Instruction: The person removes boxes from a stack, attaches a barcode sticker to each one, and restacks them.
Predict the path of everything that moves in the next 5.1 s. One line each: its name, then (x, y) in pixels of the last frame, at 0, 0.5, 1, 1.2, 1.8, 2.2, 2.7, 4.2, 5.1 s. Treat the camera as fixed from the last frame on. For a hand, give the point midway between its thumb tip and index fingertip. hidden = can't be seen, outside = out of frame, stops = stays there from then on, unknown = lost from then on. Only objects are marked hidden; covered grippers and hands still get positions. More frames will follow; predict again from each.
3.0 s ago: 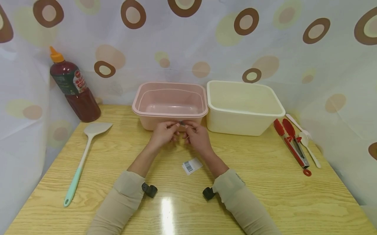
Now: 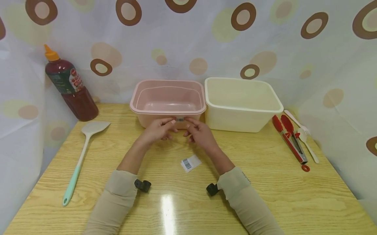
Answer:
small barcode sticker: (187, 164) (187, 164) (187, 164) (187, 164) (187, 164) (187, 164) (187, 164) (187, 165) (193, 150)
white sticker backing paper: (191, 163) (191, 163) (191, 163) (191, 163) (191, 163) (191, 163) (191, 163) (190, 164) (197, 152)
left hand: (181, 120) (184, 121) (180, 120) (180, 122) (180, 120) (179, 120) (180, 121) (186, 130) (191, 133)
right hand: (190, 121) (188, 123) (190, 122) (190, 123) (191, 122) (191, 122) (190, 124) (194, 157) (200, 144)

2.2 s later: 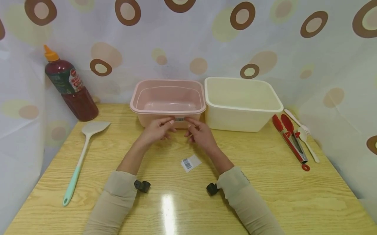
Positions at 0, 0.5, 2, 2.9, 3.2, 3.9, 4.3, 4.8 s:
small barcode sticker: (187, 164) (187, 164) (187, 165) (193, 150) (196, 138) (196, 131) (195, 130) (200, 128)
white sticker backing paper: (191, 163) (191, 163) (190, 163) (197, 151) (200, 141) (197, 133) (198, 138) (196, 136)
left hand: (179, 120) (180, 121) (186, 130) (191, 133) (198, 138) (202, 134) (200, 137) (196, 136)
right hand: (191, 122) (189, 123) (193, 157) (200, 144) (205, 135) (203, 130) (203, 131) (209, 127)

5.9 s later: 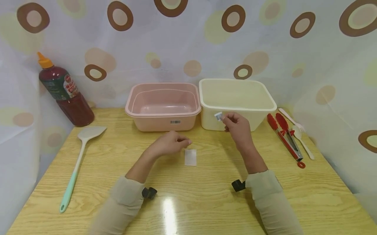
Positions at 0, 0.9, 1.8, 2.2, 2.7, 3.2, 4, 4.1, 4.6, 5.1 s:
left hand: (195, 143) (225, 125) (221, 128) (221, 127) stops
right hand: (225, 118) (228, 119) (225, 125) (225, 124) (224, 124) (223, 124) (224, 124) (224, 124) (225, 124) (222, 127)

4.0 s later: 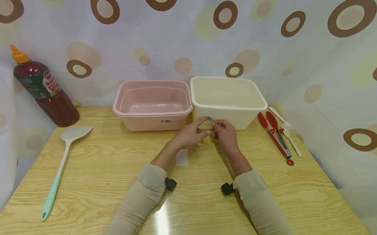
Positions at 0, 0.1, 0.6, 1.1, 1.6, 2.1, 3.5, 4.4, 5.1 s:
right hand: (215, 123) (215, 123) (217, 123) (214, 126) (213, 121) (215, 118) (219, 121) (212, 121) (221, 118)

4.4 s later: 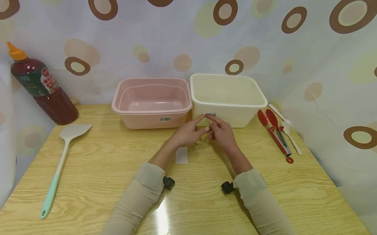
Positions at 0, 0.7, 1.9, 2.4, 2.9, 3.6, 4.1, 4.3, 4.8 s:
right hand: (212, 119) (221, 116) (217, 119) (213, 121) (214, 120) (220, 117) stops

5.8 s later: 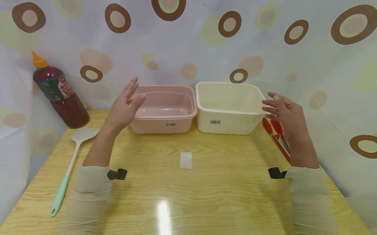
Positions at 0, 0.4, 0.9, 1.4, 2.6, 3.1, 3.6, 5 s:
small barcode sticker: (215, 122) (215, 122) (215, 122) (215, 122) (216, 120) (222, 106) (210, 98) hidden
cream plastic box: (231, 108) (231, 108) (231, 108) (231, 108) (232, 107) (239, 92) (227, 82) hidden
right hand: (271, 97) (283, 85) (272, 90) (264, 98) (265, 96) (275, 80) (266, 70) unknown

